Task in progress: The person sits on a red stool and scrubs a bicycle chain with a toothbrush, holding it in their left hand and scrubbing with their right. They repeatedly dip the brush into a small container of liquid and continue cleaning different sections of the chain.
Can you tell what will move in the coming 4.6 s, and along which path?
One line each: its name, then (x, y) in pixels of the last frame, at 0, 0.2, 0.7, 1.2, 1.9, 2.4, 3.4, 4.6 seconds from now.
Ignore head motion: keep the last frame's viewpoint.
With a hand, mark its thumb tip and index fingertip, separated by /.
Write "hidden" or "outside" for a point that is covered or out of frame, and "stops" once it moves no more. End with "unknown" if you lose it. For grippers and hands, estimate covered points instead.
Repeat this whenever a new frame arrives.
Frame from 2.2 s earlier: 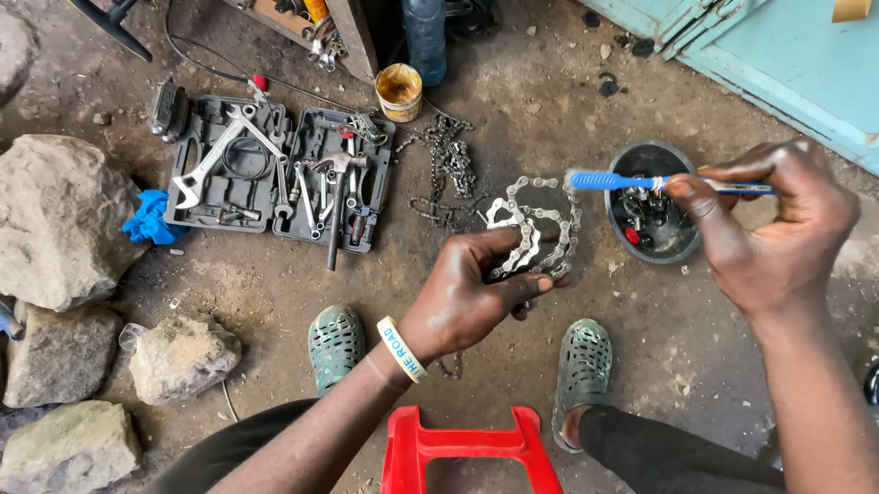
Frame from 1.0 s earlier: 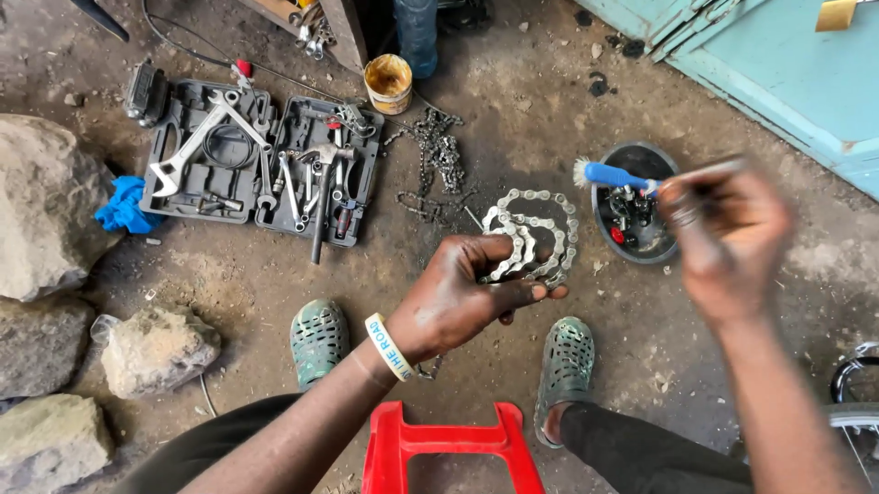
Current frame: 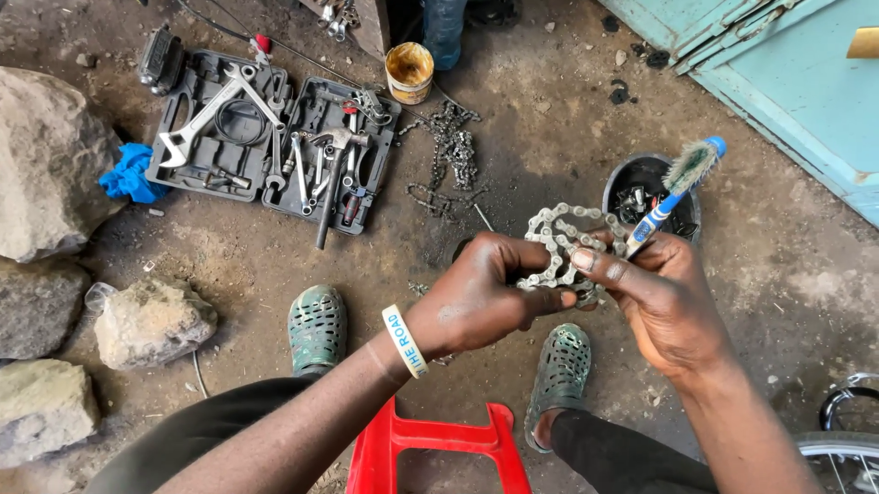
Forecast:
blue and white toothbrush: (669, 203) (686, 192) (628, 196) (615, 221) (647, 213) (673, 211) (721, 202) (689, 148)
silver bicycle chain: (573, 252) (568, 237) (562, 230) (551, 227) (541, 217) (558, 238) (578, 280) (581, 263)
left hand: (582, 299)/(521, 298) (574, 280)/(563, 262) (566, 250)/(561, 251) (555, 247)/(561, 224) (542, 232)/(546, 208) (560, 253)/(565, 239) (569, 298)/(563, 256) (555, 232)/(585, 246)
right hand: (584, 262)/(576, 236) (597, 251)/(606, 243) (609, 247)/(604, 244) (629, 221)/(643, 238) (656, 207)/(668, 222) (688, 209)/(693, 209) (744, 174)/(747, 214) (621, 224)/(611, 228)

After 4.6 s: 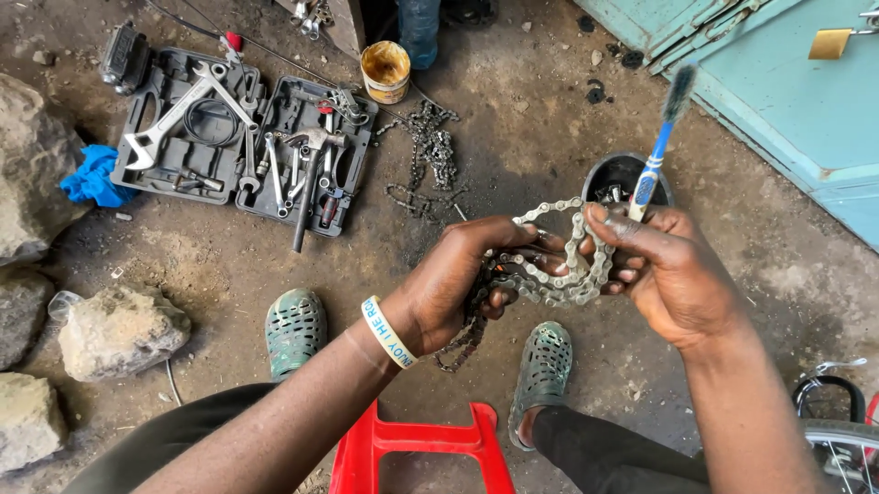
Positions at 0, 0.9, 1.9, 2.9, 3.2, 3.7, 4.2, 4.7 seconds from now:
blue and white toothbrush: (659, 148) (636, 154) (830, 139) (836, 168) (855, 141) (872, 158) outside (786, 203)
silver bicycle chain: (556, 263) (552, 264) (595, 238) (618, 229) (614, 226) (636, 226) (668, 212) (613, 191)
left hand: (529, 233)/(560, 246) (517, 217)/(547, 253) (522, 285)/(535, 306) (509, 272)/(506, 302) (502, 275)/(490, 296) (504, 279)/(523, 311) (511, 280)/(550, 264) (537, 220)/(547, 186)
right hand: (595, 224)/(586, 228) (610, 197)/(586, 238) (742, 159)/(749, 206) (785, 148)/(761, 196) (792, 130)/(768, 170) (846, 132)/(828, 160) (813, 158)/(816, 183) (702, 164)/(700, 184)

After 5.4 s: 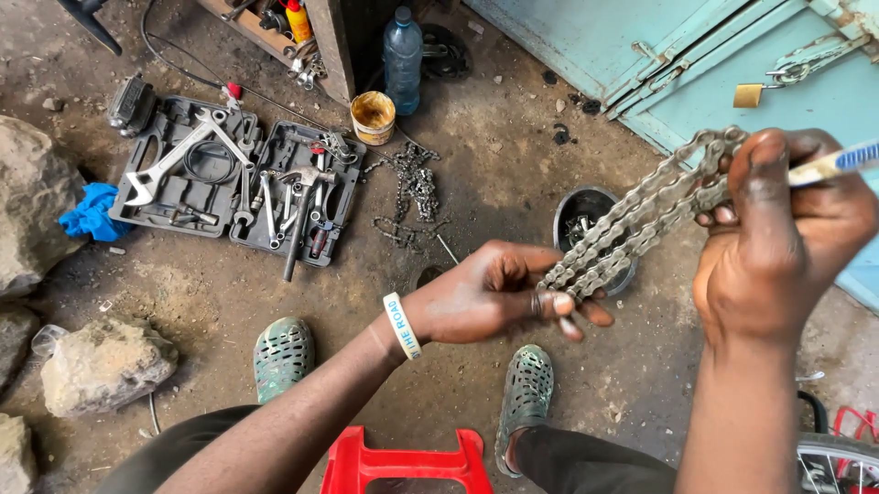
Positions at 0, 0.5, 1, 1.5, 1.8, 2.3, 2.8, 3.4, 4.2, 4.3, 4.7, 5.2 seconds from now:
blue and white toothbrush: (841, 162) (807, 158) hidden hidden hidden hidden (818, 180) (843, 174) (877, 183) (873, 183) (864, 183) (553, 303)
silver bicycle chain: (635, 220) (589, 248) (596, 227) (595, 222) (597, 219) (595, 216) (594, 213) (591, 214) (610, 225) (613, 225) (605, 220) (523, 216)
left hand: (572, 308)/(597, 302) (530, 317)/(554, 303) (499, 297)/(525, 292) (489, 275)/(505, 283) (485, 277)/(503, 282) (485, 280)/(510, 278) (481, 268)/(504, 272) (477, 268)/(497, 274) (497, 297)/(494, 305) (498, 296)/(496, 304) (514, 275)/(503, 253) (468, 173)/(522, 196)
right hand: (764, 136)/(755, 168) (741, 142)/(734, 168) (776, 141)/(760, 174) (766, 150)/(753, 182) (767, 154)/(757, 176) (773, 145)/(750, 175) (781, 141)/(758, 172) (769, 147)/(756, 177) (792, 141)/(776, 198) (791, 141)/(772, 200) (760, 146)/(749, 200) (534, 243)/(559, 233)

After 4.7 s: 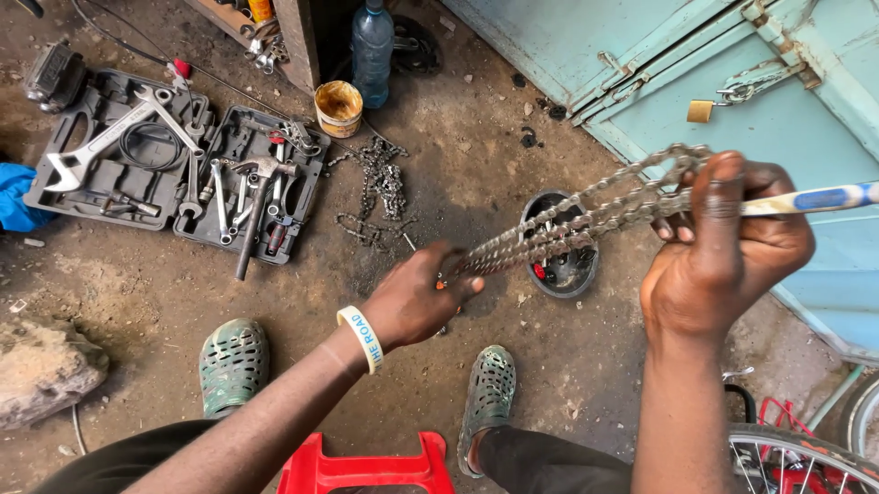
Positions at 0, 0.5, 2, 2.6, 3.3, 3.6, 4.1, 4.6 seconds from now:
blue and white toothbrush: (821, 200) (525, 309) (573, 309) (652, 225) (575, 253) (626, 199) (549, 182) (523, 189)
silver bicycle chain: (577, 226) (497, 221) (495, 189) (501, 199) (518, 231) (510, 253) (499, 278) (454, 238)
left hand: (484, 279)/(472, 256) (439, 172)/(494, 199) (482, 230)/(521, 153) (477, 238)/(524, 153) (499, 306)/(536, 211) (495, 318)/(543, 225) (487, 314)/(536, 259) (493, 245)/(501, 211)
right hand: (728, 160)/(715, 212) (507, 247)/(532, 238) (533, 304)/(524, 248) (650, 236)/(577, 243) (598, 226)/(599, 232) (648, 176)/(670, 211) (533, 215)/(527, 213) (465, 247)/(484, 207)

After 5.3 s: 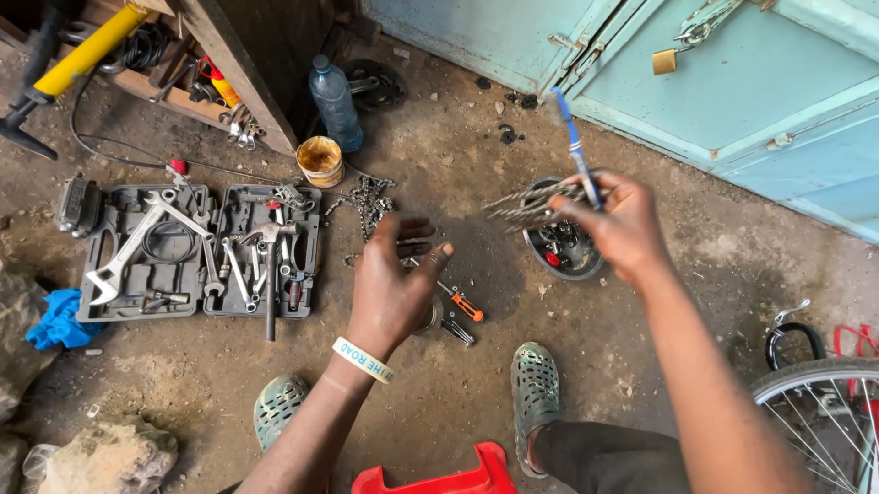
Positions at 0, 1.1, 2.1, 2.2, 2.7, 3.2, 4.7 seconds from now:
blue and white toothbrush: (575, 148) (572, 228) (565, 265) (573, 272) (556, 293) (584, 274) (528, 308)
silver bicycle chain: (533, 206) (561, 255) stops
left hand: (448, 248)/(426, 222) (464, 313)/(460, 299) (414, 352)/(414, 336) (430, 341)/(439, 326) (513, 248)/(532, 256) (479, 271)/(491, 260) (368, 222)/(350, 212)
right hand: (555, 207)/(571, 188) (577, 248)/(584, 241) (567, 280)/(561, 289) (574, 280)/(561, 291) (555, 307)/(549, 298) (577, 289)/(573, 289) (515, 322)/(517, 326)

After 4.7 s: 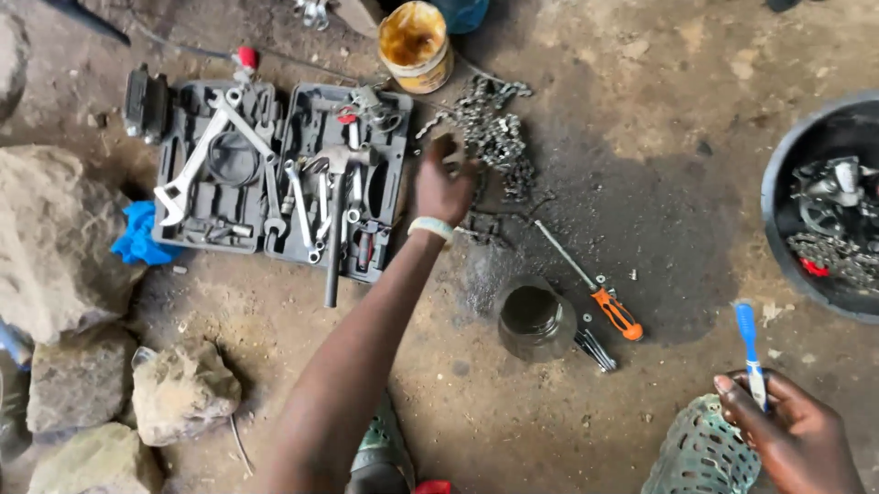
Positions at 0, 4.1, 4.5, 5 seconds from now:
blue and white toothbrush: (753, 364) outside outside outside
greasy bicycle chain: (481, 228) (717, 263) (757, 293) (746, 291)
left hand: (479, 163)/(454, 142) (457, 212)/(468, 231) (452, 217)/(460, 230) (451, 215)/(462, 232)
right hand: (718, 384)/(717, 386) outside outside outside

